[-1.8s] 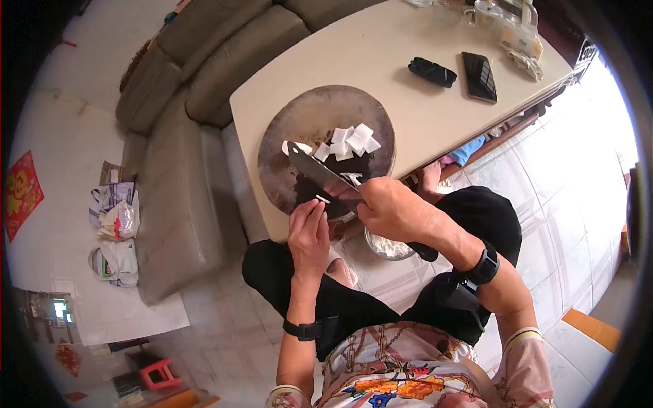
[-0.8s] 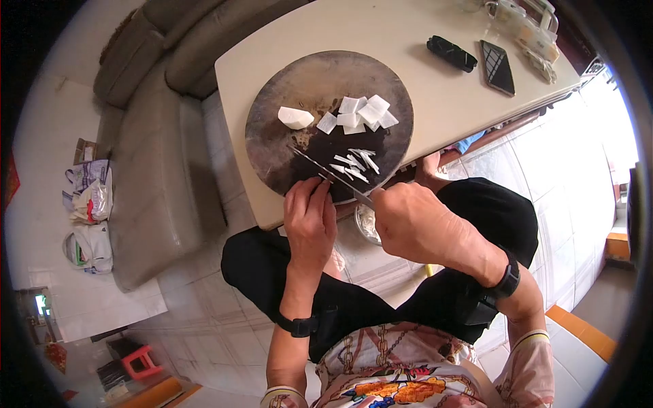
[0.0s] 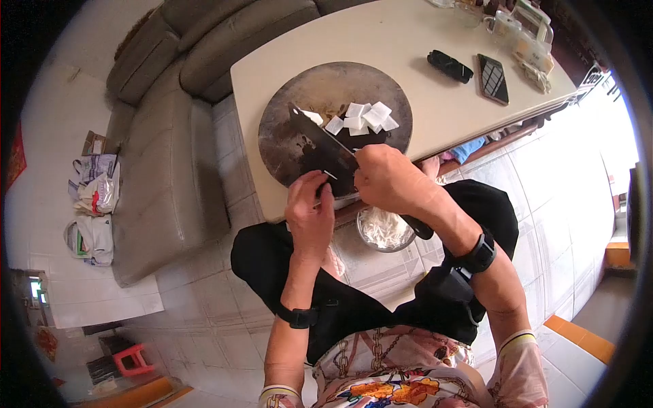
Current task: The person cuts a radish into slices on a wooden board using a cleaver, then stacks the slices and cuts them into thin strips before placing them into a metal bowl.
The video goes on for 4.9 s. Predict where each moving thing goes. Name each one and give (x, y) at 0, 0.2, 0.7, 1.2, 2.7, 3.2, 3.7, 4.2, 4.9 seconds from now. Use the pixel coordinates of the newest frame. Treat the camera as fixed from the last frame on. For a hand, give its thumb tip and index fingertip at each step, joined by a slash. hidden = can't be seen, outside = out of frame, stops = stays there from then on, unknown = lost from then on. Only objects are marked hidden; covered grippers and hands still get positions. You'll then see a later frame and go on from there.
steel cleaver with black handle: (345, 163) (347, 158) (341, 152) (360, 110) (386, 213) (394, 182) (391, 192) (385, 222) (426, 243)
bunch of thin radish strips: (361, 161) (361, 161) (361, 161) (361, 161) (361, 161) (361, 162) (369, 203) (363, 207) (381, 213)
left hand: (324, 188)/(322, 175) (295, 168)/(295, 157) (285, 147)/(300, 133) (319, 152)/(333, 141) (285, 191)/(287, 187) (350, 199)/(358, 200) (343, 198)/(353, 192) (331, 200)/(340, 196) (360, 203)/(355, 199)
right hand: (362, 182)/(369, 178) (360, 172)/(370, 183) (355, 172)/(363, 185) (362, 132)/(367, 150) (411, 243)/(411, 238) (426, 204)/(427, 201) (423, 214)/(419, 204) (415, 233)/(405, 224) (432, 266)/(438, 279)

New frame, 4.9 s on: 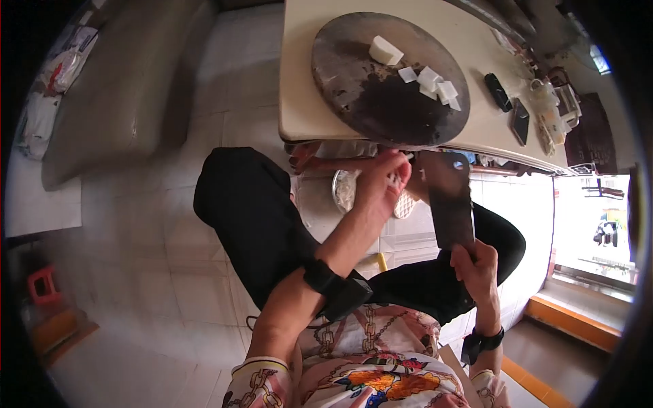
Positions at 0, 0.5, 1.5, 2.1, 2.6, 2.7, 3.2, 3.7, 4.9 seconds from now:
steel cleaver with black handle: (454, 222) (422, 236) (414, 231) (414, 227) (409, 227) (409, 227) (397, 226) (395, 228) (392, 223)
left hand: (399, 158)/(394, 153) (394, 190)/(395, 185) (367, 198)/(367, 185) (366, 191)/(364, 178) (346, 199)/(343, 195) (326, 215)/(323, 215) (311, 226)/(308, 226) (309, 192)/(305, 190) (313, 182)/(310, 176)
right hand: (454, 246)/(456, 260) (427, 253)/(429, 268) (416, 239)/(412, 248) (417, 234)/(412, 244) (414, 235)/(409, 243) (412, 235)/(409, 241) (402, 233)/(398, 244) (398, 234)/(396, 242) (396, 235)/(394, 244)

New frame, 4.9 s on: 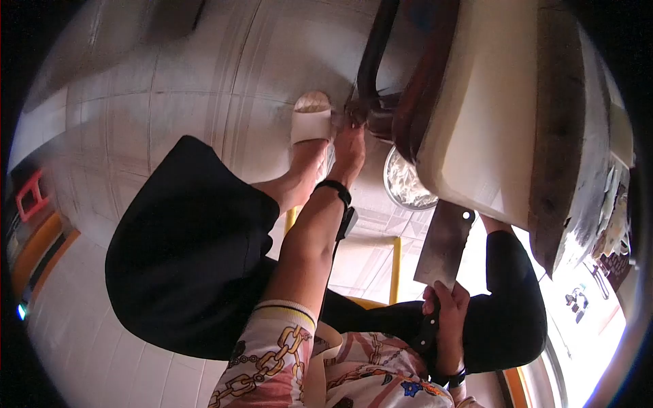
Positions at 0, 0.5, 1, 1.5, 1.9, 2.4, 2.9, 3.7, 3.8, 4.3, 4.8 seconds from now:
left hand: (358, 127)/(356, 117) (355, 145)/(356, 140) (352, 150)/(345, 144) (363, 151)/(360, 147) (350, 171)/(343, 168) (352, 159)/(353, 154) (356, 156)/(356, 151) (341, 176)/(341, 175) (340, 174)/(340, 174) (349, 172)/(345, 173) (351, 162)/(350, 166)

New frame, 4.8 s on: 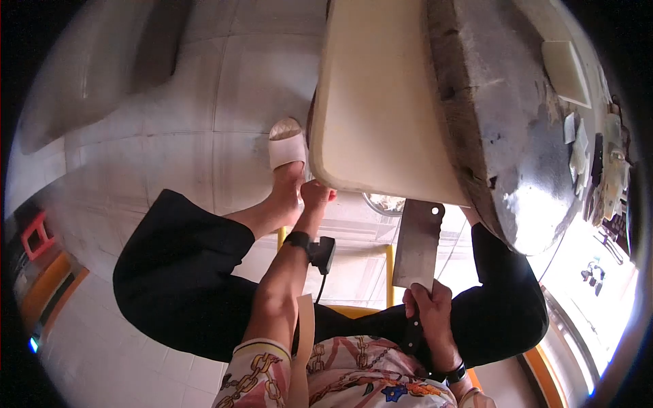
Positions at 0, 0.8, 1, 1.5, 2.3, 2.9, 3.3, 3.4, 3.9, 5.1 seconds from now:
steel cleaver with black handle: (416, 265) (417, 261) (416, 263) (423, 296) (417, 300) (406, 260) (405, 312) (418, 326) hidden (623, 246)
square white radish slice: (566, 125) (566, 125) (566, 125) (566, 125) (566, 125) (566, 125) (566, 125) (566, 125) (571, 140) (576, 197)
left hand: (330, 180)/(329, 184) outside outside outside (398, 43)/(404, 29) (296, 34)/(307, 25) (364, 7)/outside (584, 227)/(592, 162) (579, 174)/(602, 149) (579, 168)/(594, 143)
right hand: (415, 285)/(409, 295) (416, 278)/(412, 289) (415, 275)/(411, 286) (420, 261)/(416, 271) (415, 261)/(410, 271) (407, 279)/(401, 292) (407, 332)/(402, 337) (421, 350)/(414, 352) (626, 268)/(612, 274) (619, 258)/(604, 269)

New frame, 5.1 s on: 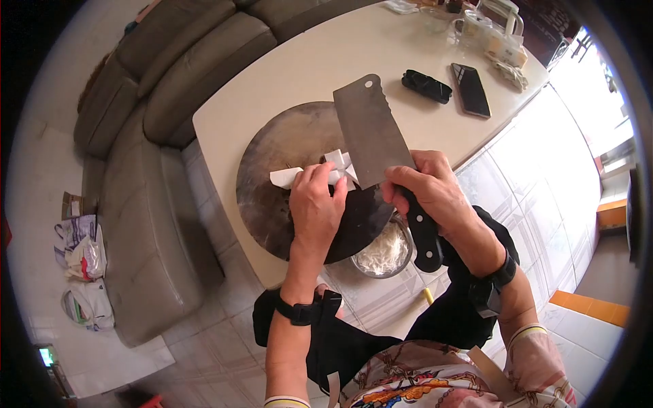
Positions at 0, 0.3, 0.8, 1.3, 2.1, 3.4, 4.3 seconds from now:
steel cleaver with black handle: (383, 161) (390, 158) (385, 163) (387, 164) (383, 169) (377, 174) (393, 166)
square white radish slice: (327, 212) (328, 219) (328, 219) (328, 219) (333, 231) (326, 230) (343, 215)
square white radish slice: (335, 177) (322, 183) (328, 199) (325, 208) (337, 231) (330, 229) hidden
left hand: (342, 182)/(331, 163) (329, 191)/(320, 168) (317, 197)/(319, 183) (319, 204)/(326, 193) (330, 247)/(335, 223) (328, 244)/(325, 225) (340, 183)/(330, 164)
right hand: (389, 170)/(392, 191) (394, 170)/(398, 190) (391, 177)/(397, 198) (393, 176)/(400, 198) (389, 185)/(396, 203) (388, 193)/(393, 209) (406, 187)/(410, 204)

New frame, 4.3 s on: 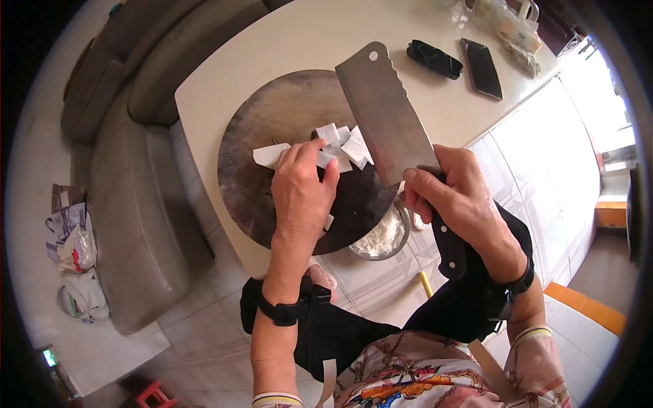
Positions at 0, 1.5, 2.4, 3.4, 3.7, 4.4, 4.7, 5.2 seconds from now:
steel cleaver with black handle: (400, 148) (392, 152) (405, 148) (396, 157) (383, 168) (374, 214) (375, 215) (366, 200)
square white radish slice: (325, 159) (330, 206) hidden hidden hidden hidden hidden hidden
square white radish slice: (343, 163) (343, 163) (342, 179) (342, 190) (340, 191) (342, 186) (342, 186) hidden
left hand: (334, 163)/(323, 141) (336, 211)/(325, 188) (336, 185)/(342, 172) (341, 201)/(341, 174) (340, 200)/(342, 172) (341, 217)/(344, 206) stops
right hand: (415, 175)/(418, 195) (407, 185)/(404, 195) (417, 179)/(422, 193) (413, 192)/(419, 198) (407, 205)/(410, 203) (427, 253)/(425, 239) (431, 255)/(429, 240) (408, 240)/(411, 233)

